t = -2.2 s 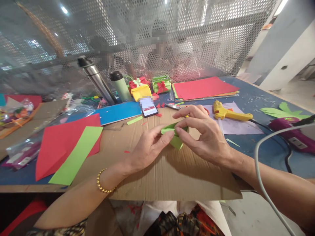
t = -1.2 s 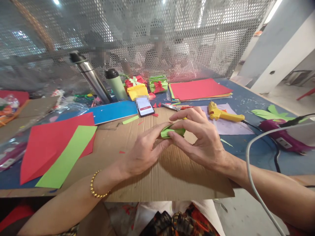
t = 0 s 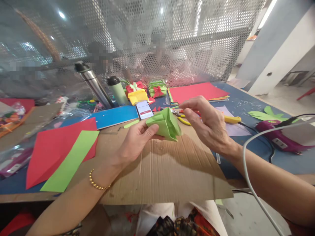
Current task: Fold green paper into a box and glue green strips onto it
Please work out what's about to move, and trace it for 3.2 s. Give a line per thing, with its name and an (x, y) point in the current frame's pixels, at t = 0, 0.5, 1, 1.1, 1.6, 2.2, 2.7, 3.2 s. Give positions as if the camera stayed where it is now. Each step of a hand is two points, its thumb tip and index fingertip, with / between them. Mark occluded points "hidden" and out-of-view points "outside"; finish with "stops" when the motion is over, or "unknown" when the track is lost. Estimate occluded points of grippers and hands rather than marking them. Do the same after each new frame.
folded green paper box: (165, 125) (167, 123) (167, 124) (166, 124) (167, 126) (167, 127) (171, 130) (174, 133)
left hand: (162, 125)/(165, 123) (158, 119)/(166, 122) (161, 126)/(157, 115) (161, 126)/(155, 120) (157, 126)/(154, 126) (157, 125)/(153, 124) (159, 132)/(157, 133) (164, 138)/(164, 139)
right hand: (183, 110)/(179, 113) (167, 133)/(166, 107) (168, 132)/(165, 110) (169, 132)/(166, 109) (167, 131)/(163, 111) (168, 132)/(161, 109) (172, 127)/(165, 127) (172, 129)/(173, 131)

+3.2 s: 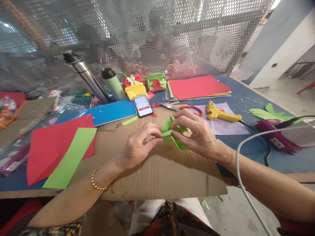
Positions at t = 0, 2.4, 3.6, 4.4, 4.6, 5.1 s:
folded green paper box: (173, 134) (160, 122) (162, 131) (161, 133) stops
left hand: (163, 139)/(163, 140) (149, 121)/(148, 127) (159, 127)/(159, 127) (160, 130)/(160, 125) (158, 128)/(159, 125) (157, 130)/(157, 127)

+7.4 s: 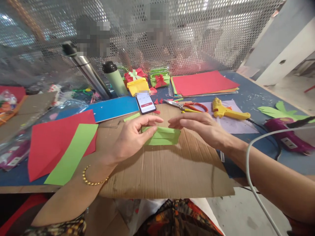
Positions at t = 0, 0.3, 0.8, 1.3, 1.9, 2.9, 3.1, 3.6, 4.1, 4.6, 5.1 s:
folded green paper box: (161, 136) (166, 142) (163, 137) (164, 138) (167, 142) (168, 140) (168, 141) (167, 141) (167, 148) (161, 140) (163, 142)
left hand: (158, 128)/(162, 123) (163, 132)/(168, 128) (159, 128)/(164, 121) (160, 127)/(164, 119) (168, 134)/(167, 138) (160, 129)/(158, 135) (159, 129)/(156, 135) (164, 130)/(162, 135) (167, 137)/(163, 144) (159, 129)/(157, 137) (161, 131)/(159, 138)
right hand: (176, 125)/(168, 128) (166, 132)/(175, 141) (179, 113)/(180, 134) (170, 126)/(189, 134) (168, 134)/(177, 141) (170, 131)/(180, 140) (170, 132)/(183, 141) (170, 133)/(181, 141) (165, 138)/(182, 145) (168, 127)/(183, 137) (169, 128)/(184, 137)

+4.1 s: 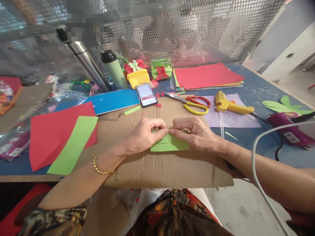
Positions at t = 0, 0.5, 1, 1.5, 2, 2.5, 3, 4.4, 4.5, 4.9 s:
folded green paper box: (169, 141) (163, 133) (164, 135) (168, 134) (168, 134) (168, 136) (166, 132) (166, 129) (166, 128) (166, 124)
left hand: (168, 130)/(165, 137) (160, 122)/(158, 130) (163, 124)/(160, 131) (157, 111)/(157, 122) (160, 123)/(156, 131) (165, 125)/(156, 135) (162, 121)/(156, 131) (162, 117)/(150, 127) (161, 117)/(150, 127) (160, 130)/(167, 108)
right hand: (167, 130)/(184, 138) (170, 120)/(185, 130) (171, 121)/(186, 130) (170, 125)/(187, 133) (171, 124)/(186, 132) (169, 126)/(185, 134) (172, 116)/(187, 127) (171, 119)/(187, 129) (171, 118)/(187, 129) (174, 112)/(184, 128)

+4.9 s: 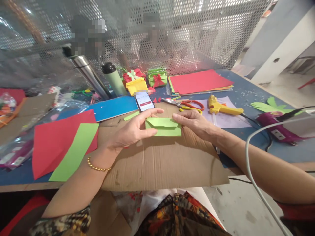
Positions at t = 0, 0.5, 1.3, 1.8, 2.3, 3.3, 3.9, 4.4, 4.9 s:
folded green paper box: (163, 127) (162, 124) (164, 136) (164, 139) (163, 137) (162, 126) (155, 140) (160, 127) (160, 127)
left hand: (158, 132)/(164, 112) (160, 118)/(160, 120) (166, 134)/(164, 132) (165, 136)/(168, 131) (165, 130)/(164, 129) (165, 125)/(162, 119) (161, 133)/(160, 133) (170, 134)/(166, 121) (94, 150)/(86, 142)
right hand: (170, 115)/(180, 130) (165, 130)/(167, 125) (170, 126)/(170, 125) (174, 127)/(168, 133) (170, 128)/(166, 131) (168, 124)/(172, 125) (201, 82)/(198, 86) (192, 100)/(190, 99) (191, 103)/(188, 101)

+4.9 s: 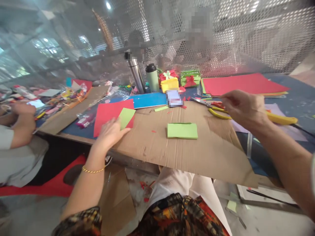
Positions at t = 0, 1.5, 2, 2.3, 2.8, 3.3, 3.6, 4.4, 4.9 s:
long wide green paper strip: (120, 125) (141, 117) (189, 145) (190, 150) (193, 144) (193, 145) (192, 143) stops
left hand: (129, 127)/(124, 120) (126, 124)/(127, 119) (161, 139)/(169, 142) (179, 171)/(183, 154) (171, 145)/(176, 147) (167, 147)/(169, 150) (168, 142)/(166, 149) (167, 141)/(165, 146) (168, 144)/(165, 147)
right hand: (224, 102)/(220, 100) (188, 129)/(195, 90) (205, 143)/(203, 147) (210, 156)/(211, 164) (215, 154)/(215, 161) (217, 159)/(216, 163) (216, 153)/(217, 161) (213, 150)/(218, 154) (213, 152)/(219, 157)

